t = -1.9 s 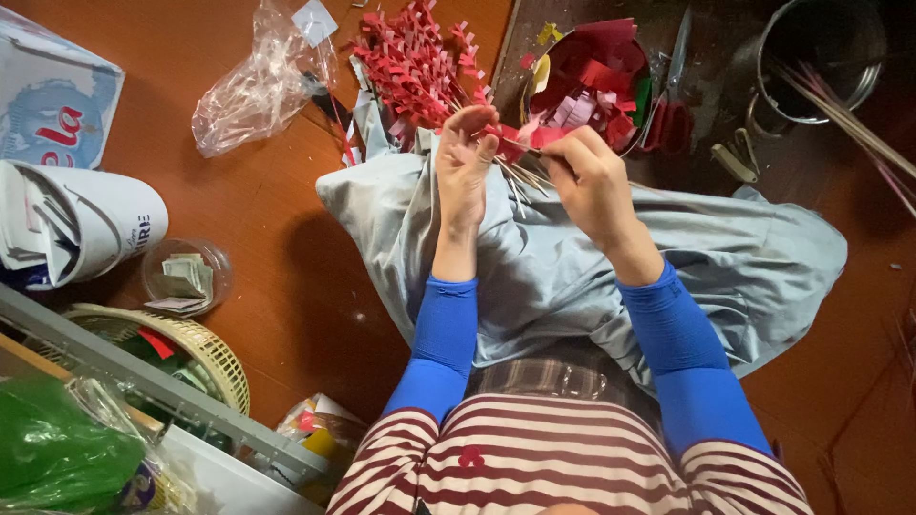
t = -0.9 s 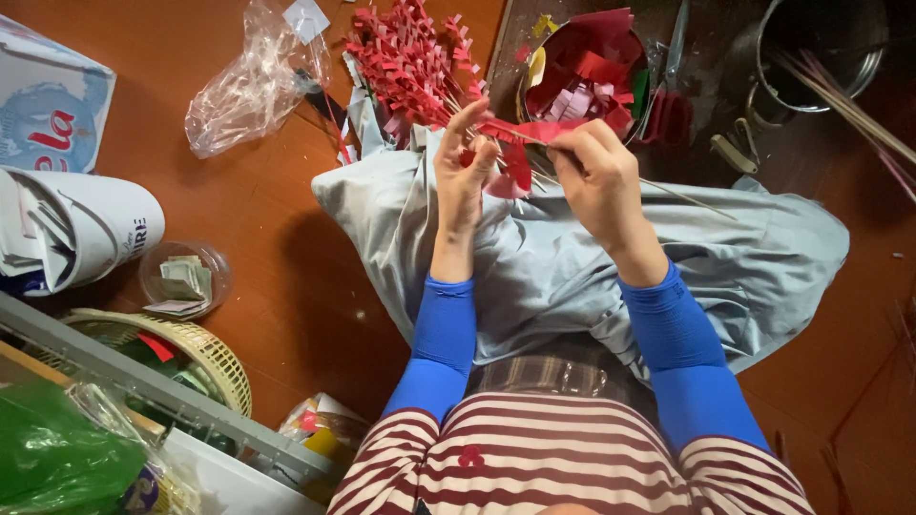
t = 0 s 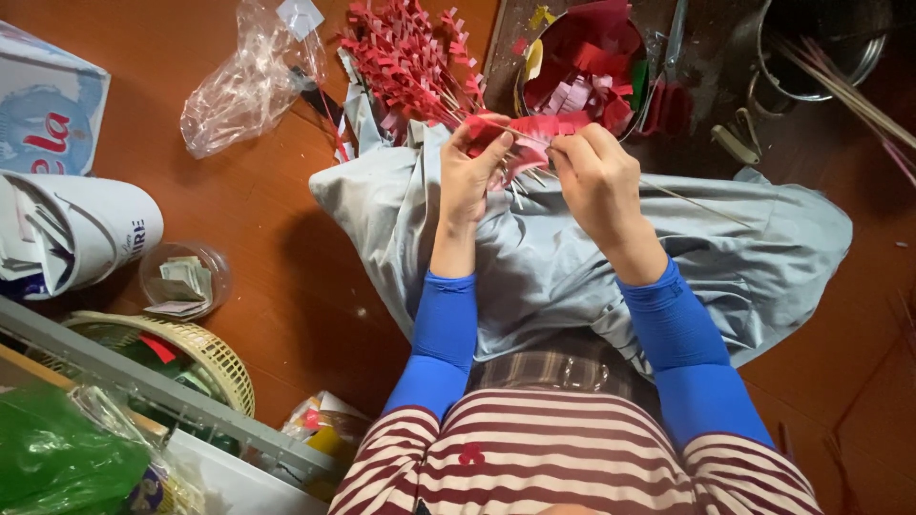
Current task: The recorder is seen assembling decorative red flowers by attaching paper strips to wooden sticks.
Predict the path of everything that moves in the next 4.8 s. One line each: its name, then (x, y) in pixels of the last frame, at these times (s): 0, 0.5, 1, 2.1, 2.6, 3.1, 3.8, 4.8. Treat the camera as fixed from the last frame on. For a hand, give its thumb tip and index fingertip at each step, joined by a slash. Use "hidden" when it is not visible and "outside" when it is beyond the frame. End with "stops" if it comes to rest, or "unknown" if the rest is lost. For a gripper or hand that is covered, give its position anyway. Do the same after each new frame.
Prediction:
wooden stick with red paper fringe: (608, 172) (577, 164) (566, 158) (526, 143) (517, 147) (506, 150) (509, 145) (494, 133)
thin wooden stick: hidden hidden hidden hidden hidden hidden (854, 121) (633, 206)
red fringed paper strip: (512, 140) (520, 157) (520, 156) (512, 140) (497, 119) (480, 121) (482, 121) (464, 115)
left hand: (507, 136)/(504, 120) (511, 139)/(510, 130) (519, 144)/(514, 135) (517, 132)/(513, 126) (504, 136)/(497, 134) (496, 138)/(488, 133) (501, 140)/(497, 138) (498, 126)/(491, 124)
right hand: (553, 150)/(557, 146) (547, 156)/(553, 150) (545, 157)/(548, 147) (552, 167)/(554, 161) (601, 146)/(601, 136) (814, 61)/(816, 54) (814, 67)/(810, 61) (598, 181)/(597, 172)

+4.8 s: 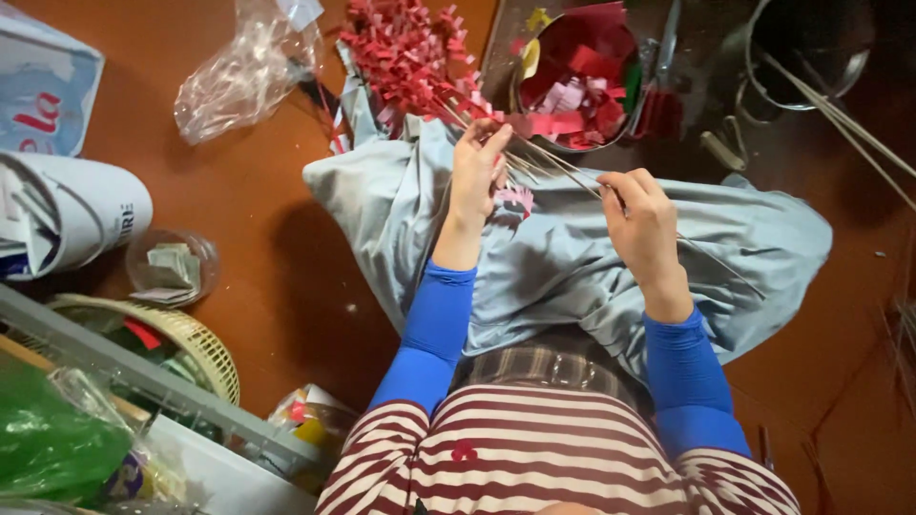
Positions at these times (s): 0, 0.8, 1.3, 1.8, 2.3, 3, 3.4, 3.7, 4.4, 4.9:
wooden stick with red paper fringe: (501, 134) (491, 131) (469, 132) (462, 131) (427, 113) hidden hidden hidden hidden hidden
thin wooden stick: (637, 215) (606, 194) (560, 197) (568, 198) (600, 214) (512, 201) (514, 179) (525, 188) (575, 194) (572, 196)
red fringed paper strip: (472, 114) (472, 108) (442, 105) (439, 104) (406, 91) hidden hidden hidden hidden hidden
red and pink fringed paper strip: (515, 199) (515, 199) (515, 199) (515, 199) (515, 199) (473, 162) (491, 167) (484, 165) (486, 178) (499, 189)
left hand: (505, 127)/(498, 125) (492, 125)/(487, 126) (470, 129)/(477, 125) (457, 127)/(469, 130) (425, 118)/(428, 117) (427, 116)/(457, 101) (466, 139)/(472, 114) (469, 149)/(464, 133) (452, 154)/(438, 142) (449, 157)/(455, 146)
right hand: (604, 188)/(603, 179) (568, 182)/(573, 180) (532, 191)/(533, 181) (534, 192)/(530, 180) (515, 202)/(518, 193) (483, 199)/(486, 180) (506, 183)/(498, 161) (506, 191)/(502, 162) (543, 188)/(531, 171) (535, 193)/(525, 178)

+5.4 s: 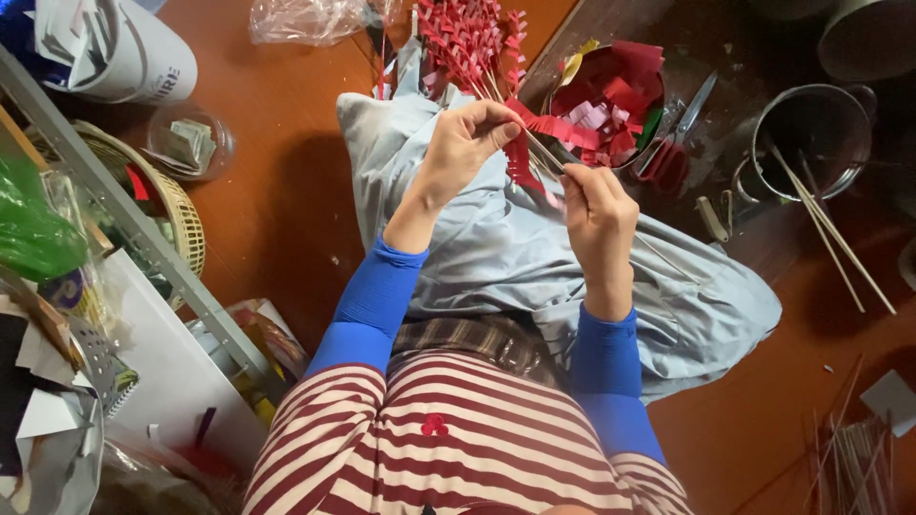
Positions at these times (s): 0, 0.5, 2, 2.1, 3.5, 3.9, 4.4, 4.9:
thin wooden stick: (601, 205) (572, 182) (557, 154) (557, 154) (550, 144) (564, 140) (569, 146) (562, 139)
red and pink fringed paper strip: (522, 164) (519, 147) (529, 154) (532, 150) (548, 100) (584, 87) (623, 106) (629, 97)
left hand: (515, 130)/(520, 125) (513, 115)/(515, 111) (527, 122)/(528, 113) (529, 125)/(527, 114) (552, 129)/(550, 127) (570, 127)/(564, 126) (567, 147)/(568, 143) (569, 149)/(567, 142)
right hand: (564, 177)/(568, 167) (555, 174)/(559, 165) (564, 167)/(570, 156) (563, 170)/(572, 161) (559, 166)/(566, 165) (567, 166)/(572, 164) (626, 187)/(628, 172) (860, 222)/(873, 217)

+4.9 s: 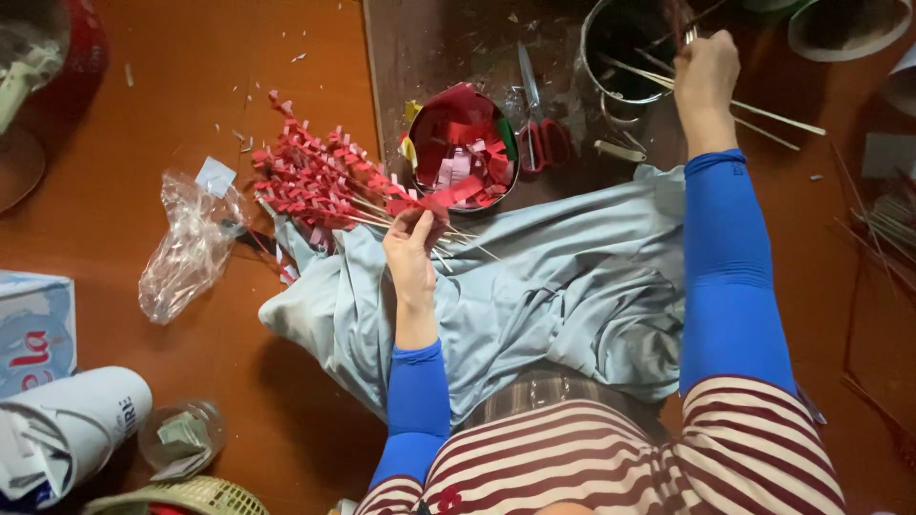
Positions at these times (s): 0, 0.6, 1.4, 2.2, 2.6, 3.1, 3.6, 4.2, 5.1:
thin pink stick: (694, 43) (627, 119) (523, 236) (680, 81) (691, 101) (606, 191) (539, 218) (529, 219) (520, 232)
left hand: (426, 214)/(421, 209) (416, 206)/(417, 202) (415, 207)/(411, 206) (410, 214)/(402, 210) (415, 216)/(407, 213) (417, 206)/(410, 204) (414, 205)/(411, 206) (418, 207)/(413, 205) (414, 205)/(409, 195)
right hand: (681, 61)/(686, 50) (510, 227)/(487, 209) (487, 227)/(461, 214) (632, 57)/(636, 52) (628, 87)/(625, 89) (566, 178)/(555, 167) (500, 209)/(488, 201) (483, 233)/(489, 213) (482, 238)/(475, 230)

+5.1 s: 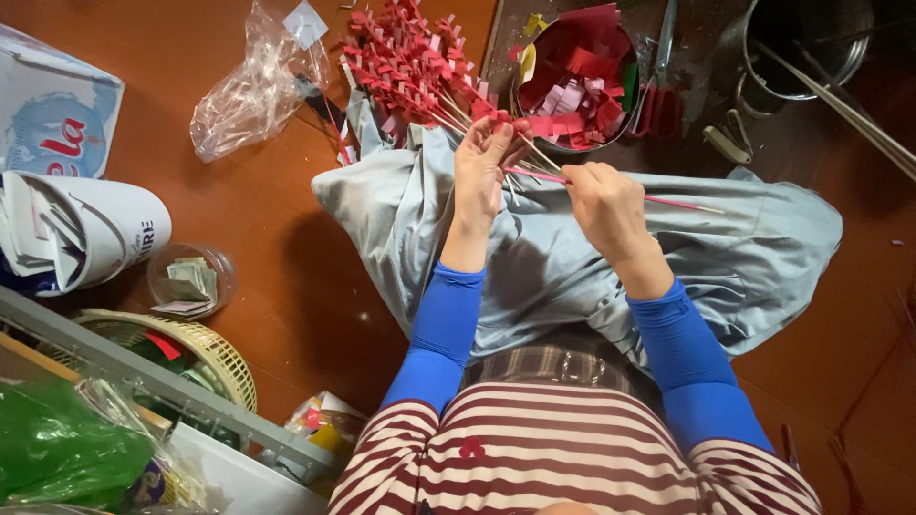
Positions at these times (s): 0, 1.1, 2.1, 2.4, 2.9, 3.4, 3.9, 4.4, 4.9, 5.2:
thin pink stick: (613, 192) (574, 142) (582, 195) (589, 162) (603, 164) (636, 171) (615, 175) (601, 188) (586, 177) (574, 175)
red fringed paper strip: (552, 124) (504, 121) (510, 153) (502, 150) (515, 141) (523, 150) (533, 152) (528, 154) (516, 143) (516, 145)
left hand: (505, 127)/(502, 117) (422, 125)/(425, 121) (493, 128)/(487, 109) (482, 127)/(480, 121) (500, 134)/(495, 126) (515, 147)/(508, 137) (507, 142)/(509, 135) (509, 135)/(512, 132) (500, 129)/(499, 117) (508, 136)/(503, 122)
right hand: (568, 185)/(566, 173) (519, 130)/(537, 116) (525, 180)/(532, 175) (549, 154)/(544, 131) (560, 146)/(549, 119) (569, 159)/(559, 135) (564, 165)/(561, 137) (558, 174)/(557, 163) (561, 173)/(565, 171) (566, 173)/(572, 169)

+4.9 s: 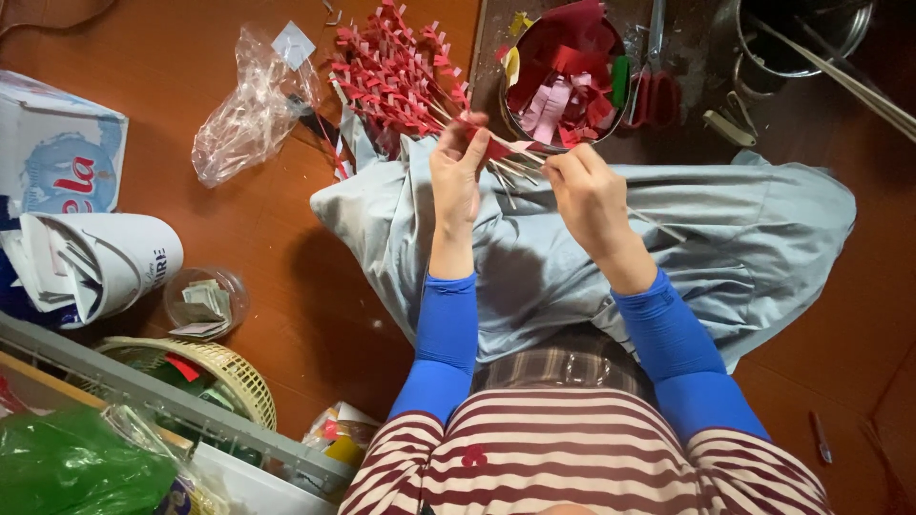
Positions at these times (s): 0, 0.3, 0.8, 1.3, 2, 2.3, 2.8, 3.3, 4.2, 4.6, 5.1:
thin pink stick: (572, 172) (561, 171) (548, 166) (533, 159) (527, 153) (525, 149) (521, 149) (520, 153) (504, 152) (504, 153) (485, 132)
thin wooden stick: hidden hidden hidden hidden hidden hidden hidden hidden (837, 77) (841, 75) (743, 154)
red fringed paper strip: (498, 145) (498, 146) (505, 158) (510, 162) (514, 158) (523, 162) (513, 157) (501, 134) (492, 137) (493, 135) (477, 122)
left hand: (482, 131)/(481, 118) (491, 137)/(485, 123) (506, 145)/(505, 135) (512, 148)/(508, 141) (519, 153)/(513, 140) (511, 149)/(507, 136) (521, 158)/(518, 148) (518, 150)/(512, 137) (498, 146)/(491, 142) (500, 146)/(492, 142) (488, 128)/(478, 126)
right hand: (546, 170)/(550, 167) (552, 169)/(557, 165) (548, 170)/(553, 164) (546, 172)/(547, 161) (548, 172)/(554, 167) (547, 181)/(550, 156) (551, 170)/(552, 159) (544, 175)/(547, 167) (791, 41)/(798, 39) (801, 41)/(800, 35) (705, 128)/(700, 111)

